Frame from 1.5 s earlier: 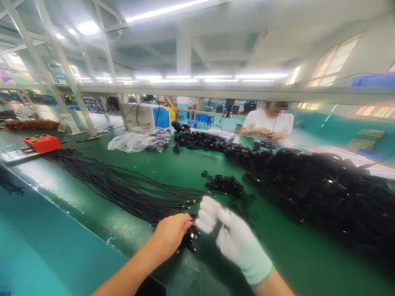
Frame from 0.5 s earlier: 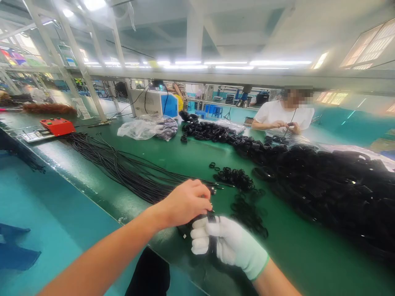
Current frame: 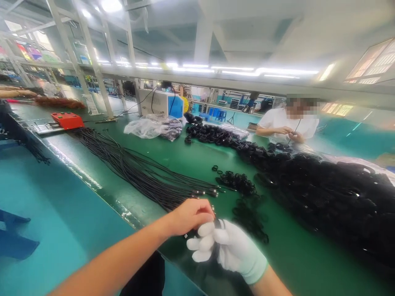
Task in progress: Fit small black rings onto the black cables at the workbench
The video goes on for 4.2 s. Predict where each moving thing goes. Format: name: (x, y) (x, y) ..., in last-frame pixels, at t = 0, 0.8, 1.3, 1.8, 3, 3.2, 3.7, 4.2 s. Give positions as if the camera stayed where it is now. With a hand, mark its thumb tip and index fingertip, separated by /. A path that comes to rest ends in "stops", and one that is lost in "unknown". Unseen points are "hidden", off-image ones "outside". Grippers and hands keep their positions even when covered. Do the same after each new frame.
black cable: (217, 233) (221, 239) (226, 242) (228, 235) (226, 227) (227, 232) (226, 233) (277, 210)
left hand: (211, 217)/(213, 220) (210, 232)/(220, 232) (218, 230)/(234, 233) (216, 219)/(233, 224) (213, 231)/(213, 238) (213, 217)/(219, 213) (215, 215)/(220, 215) (233, 220)/(238, 222)
right hand: (219, 233)/(204, 231) (220, 262)/(212, 278) (217, 258)/(206, 281) (222, 255)/(212, 209) (222, 225)/(212, 217) (220, 237)/(211, 229) (221, 230)/(214, 228) (271, 203)/(264, 196)

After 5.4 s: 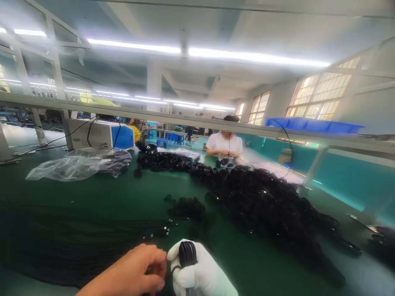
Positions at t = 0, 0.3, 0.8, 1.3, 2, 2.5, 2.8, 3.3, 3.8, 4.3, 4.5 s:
black cable: (188, 257) (195, 244) (174, 268) (187, 264) (175, 264) (165, 269) (164, 272) (163, 273) (166, 276) (208, 215) (220, 194)
small black ring: (176, 253) (172, 255) (179, 288) (173, 265) (172, 261) hidden hidden hidden hidden hidden hidden
left hand: (161, 283)/(160, 285) (163, 285)/(174, 258) outside/(178, 262) (170, 261)/(170, 265) (170, 259)/(182, 238) (160, 252)/(160, 248) (165, 267)/(159, 274) (160, 264)/(159, 274) (159, 259)/(168, 251) (132, 249)/(130, 245) (131, 257)/(130, 257)
right hand: (178, 280)/(172, 258) (184, 260)/(182, 237) (164, 295)/(176, 240) (181, 290)/(177, 258) (179, 243)/(160, 265) (172, 258)/(161, 245) (162, 283)/(157, 254) (160, 288)/(159, 261) (168, 276)/(157, 263) (204, 220)/(207, 208) (219, 200)/(223, 188)

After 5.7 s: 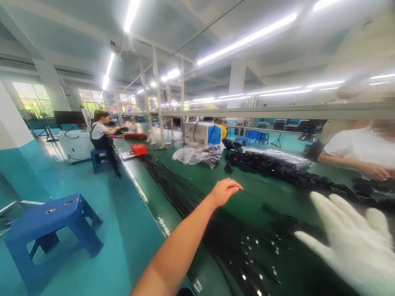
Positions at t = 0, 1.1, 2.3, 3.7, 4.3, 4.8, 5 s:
black cable: (243, 192) outside outside outside outside outside outside
left hand: (238, 187)/(243, 189) (318, 269)/(331, 281) (277, 277)/(282, 292) outside (274, 284)/(272, 294) outside (277, 285)/outside
right hand: (305, 227)/(313, 197) outside outside/(364, 294) outside outside/(323, 270) outside unknown

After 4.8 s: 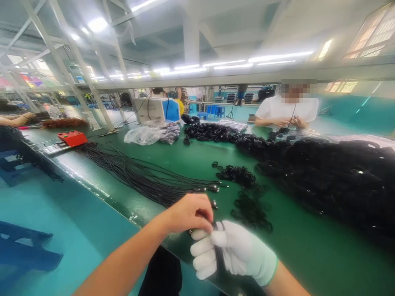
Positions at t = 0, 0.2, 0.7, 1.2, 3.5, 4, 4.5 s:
black cable: (218, 248) (218, 238) (232, 212) (215, 234) hidden hidden (228, 233)
left hand: (212, 228)/(211, 224) (209, 212)/(210, 219) (215, 224)/(214, 231) (214, 222)/(210, 219) unknown

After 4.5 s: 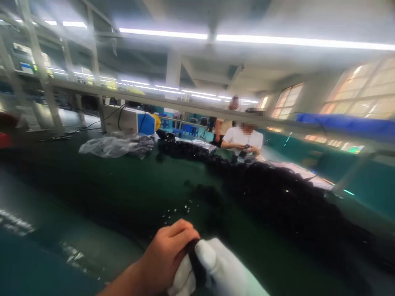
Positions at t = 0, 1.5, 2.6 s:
black cable: (196, 261) (193, 243) (196, 247)
left hand: (195, 244)/(203, 252) (189, 230)/(188, 232) (184, 237)/(193, 235)
right hand: (191, 268)/(176, 269) (188, 244)/(179, 240) (188, 252)/(182, 248)

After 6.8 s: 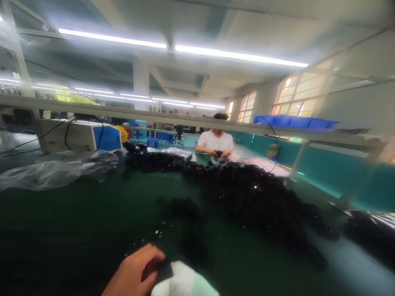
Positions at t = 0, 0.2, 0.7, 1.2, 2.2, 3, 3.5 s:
black cable: (164, 272) (174, 277) (171, 279) (167, 288) (189, 243) (178, 265) (175, 267)
small black ring: hidden hidden hidden hidden (172, 243) (171, 258) (169, 270)
left hand: (154, 272)/(165, 265) (154, 256)/(161, 252) outside (153, 277)/(167, 271) (172, 237)/(168, 245) unknown
right hand: (163, 272)/(150, 273) (175, 264)/(157, 273) (164, 272)/(160, 275) outside/(149, 294) (175, 247)/(180, 237) outside/(167, 276) outside/(160, 258)

